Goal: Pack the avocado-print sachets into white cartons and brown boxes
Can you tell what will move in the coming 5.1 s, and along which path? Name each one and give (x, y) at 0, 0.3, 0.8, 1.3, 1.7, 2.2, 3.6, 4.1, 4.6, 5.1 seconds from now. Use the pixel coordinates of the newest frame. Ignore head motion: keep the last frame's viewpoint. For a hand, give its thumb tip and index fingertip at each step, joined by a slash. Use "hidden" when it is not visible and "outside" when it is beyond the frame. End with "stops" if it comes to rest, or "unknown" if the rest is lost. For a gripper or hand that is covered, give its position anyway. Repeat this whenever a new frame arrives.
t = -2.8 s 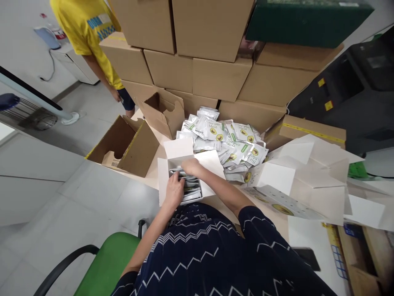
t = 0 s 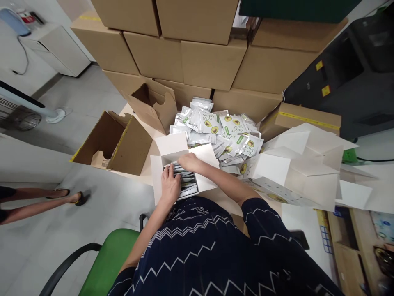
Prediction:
avocado-print sachet: (234, 124) (234, 124) (234, 124) (211, 136) (176, 155) (173, 160) (174, 163) (173, 165) (174, 165) hidden
left hand: (178, 178)/(179, 179) (178, 178)/(179, 179) (178, 178)/(179, 179) (179, 179)/(180, 180) (178, 179)/(180, 180) (179, 179)/(180, 180) (188, 187)/(185, 182) (193, 190)/(188, 183) (177, 176)/(177, 171) (180, 173)/(177, 171)
right hand: (182, 164)/(182, 168) (193, 136)/(192, 141) (226, 132)/(230, 125) unknown

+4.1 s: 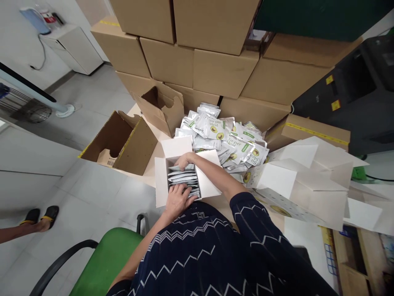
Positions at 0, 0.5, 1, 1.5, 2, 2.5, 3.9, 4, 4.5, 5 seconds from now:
avocado-print sachet: (211, 127) (211, 127) (211, 127) (207, 125) (221, 120) (178, 164) hidden hidden hidden hidden
avocado-print sachet: hidden hidden hidden hidden hidden hidden (213, 125) (208, 125) (187, 147) (176, 161)
left hand: (195, 195)/(191, 188) (181, 180)/(180, 175) (183, 177)/(181, 174) (186, 178)/(180, 175) stops
right hand: (184, 171)/(179, 174) (182, 171)/(177, 170) (186, 157)/(183, 158) (202, 136)/(211, 123) (223, 124)/(222, 119) (183, 161)/(180, 159) (209, 128)/(205, 125) (217, 125)/(214, 120) (201, 146)/(196, 141) (186, 161)/(182, 162)

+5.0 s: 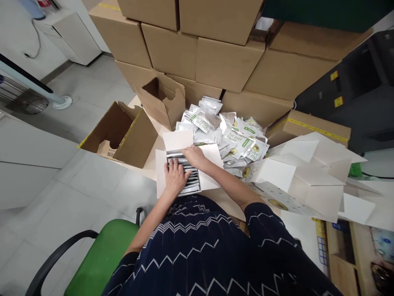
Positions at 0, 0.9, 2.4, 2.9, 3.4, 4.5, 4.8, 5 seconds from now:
white carton: (185, 169) (185, 168) (185, 168) (184, 169) (184, 169) (180, 166) (168, 169) (167, 171)
left hand: (189, 170)/(183, 168) (189, 173)/(184, 167) (189, 168)/(181, 158) (194, 186)/(193, 174) (193, 189)/(193, 181) (176, 187)/(178, 187) (150, 188)/(152, 183) (144, 182)/(148, 178)
right hand: (186, 154)/(183, 156) (191, 129)/(190, 136) (184, 153)/(183, 154) (180, 157)/(180, 156) (180, 155)/(180, 156) (192, 140)/(196, 146) (192, 154)/(197, 163) (192, 162)/(194, 170)

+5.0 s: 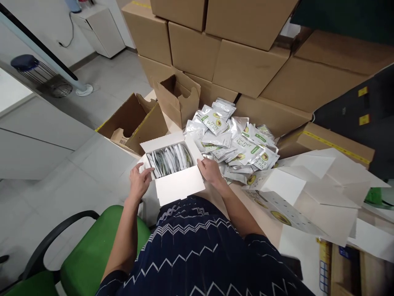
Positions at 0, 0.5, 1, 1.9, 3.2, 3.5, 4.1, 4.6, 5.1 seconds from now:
white carton: (172, 164) (171, 165) (172, 165) (172, 163) (170, 159) (169, 160) (166, 159) (157, 155) (141, 118)
brown box with yellow tape: (134, 124) (134, 124) (134, 124) (134, 124) (134, 124) (134, 124) (134, 124) (101, 123) (42, 135)
left hand: (150, 172)/(153, 169) (136, 174)/(129, 173) (171, 171)/(168, 164) (162, 155)/(153, 138) (156, 165)/(146, 154) (156, 161)/(154, 155) (140, 153)/(122, 146) (97, 144)/(100, 141) (78, 172)/(76, 164)
right hand: (198, 159)/(199, 167) (193, 162)/(186, 152) (183, 163)/(179, 160) (175, 169)/(171, 163) (188, 154)/(190, 143) (184, 154)/(180, 146) (180, 172)/(171, 155) (165, 173)/(162, 154) (139, 131)/(147, 116)

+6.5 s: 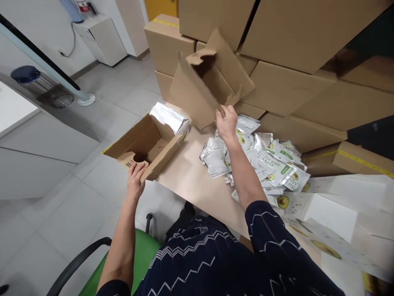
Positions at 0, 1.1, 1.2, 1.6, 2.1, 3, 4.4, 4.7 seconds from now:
brown box with yellow tape: (147, 148) (163, 132) stops
small brown box with notched flaps: (209, 82) (217, 194) (215, 195) (214, 194) (207, 199) (191, 200) (204, 189) (204, 189)
left hand: (144, 176)/(148, 167) (208, 217)/(218, 213) (221, 224)/(229, 217) (210, 213)/(211, 208) (198, 207)/(190, 183) (185, 234)/(184, 231) (211, 231)/(212, 223) (211, 231)/(213, 223)
right hand: (218, 108)/(216, 105) (243, 225)/(232, 217) (247, 229)/(234, 220) (229, 221)/(217, 213) (236, 205)/(240, 188) (216, 181)/(208, 172) (257, 168)/(254, 158) (259, 164)/(253, 158)

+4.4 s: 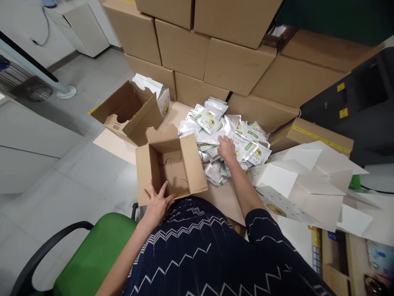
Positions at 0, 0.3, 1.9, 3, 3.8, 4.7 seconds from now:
avocado-print sachet: (210, 138) (209, 143) hidden (181, 188) stops
avocado-print sachet: (207, 120) (207, 120) (207, 120) (205, 120) (172, 180) (181, 184)
left hand: (172, 200)/(175, 194) (172, 200)/(176, 194) (173, 195)/(170, 184) (174, 196)/(173, 197) (175, 196)/(175, 196) (174, 195)/(174, 187)

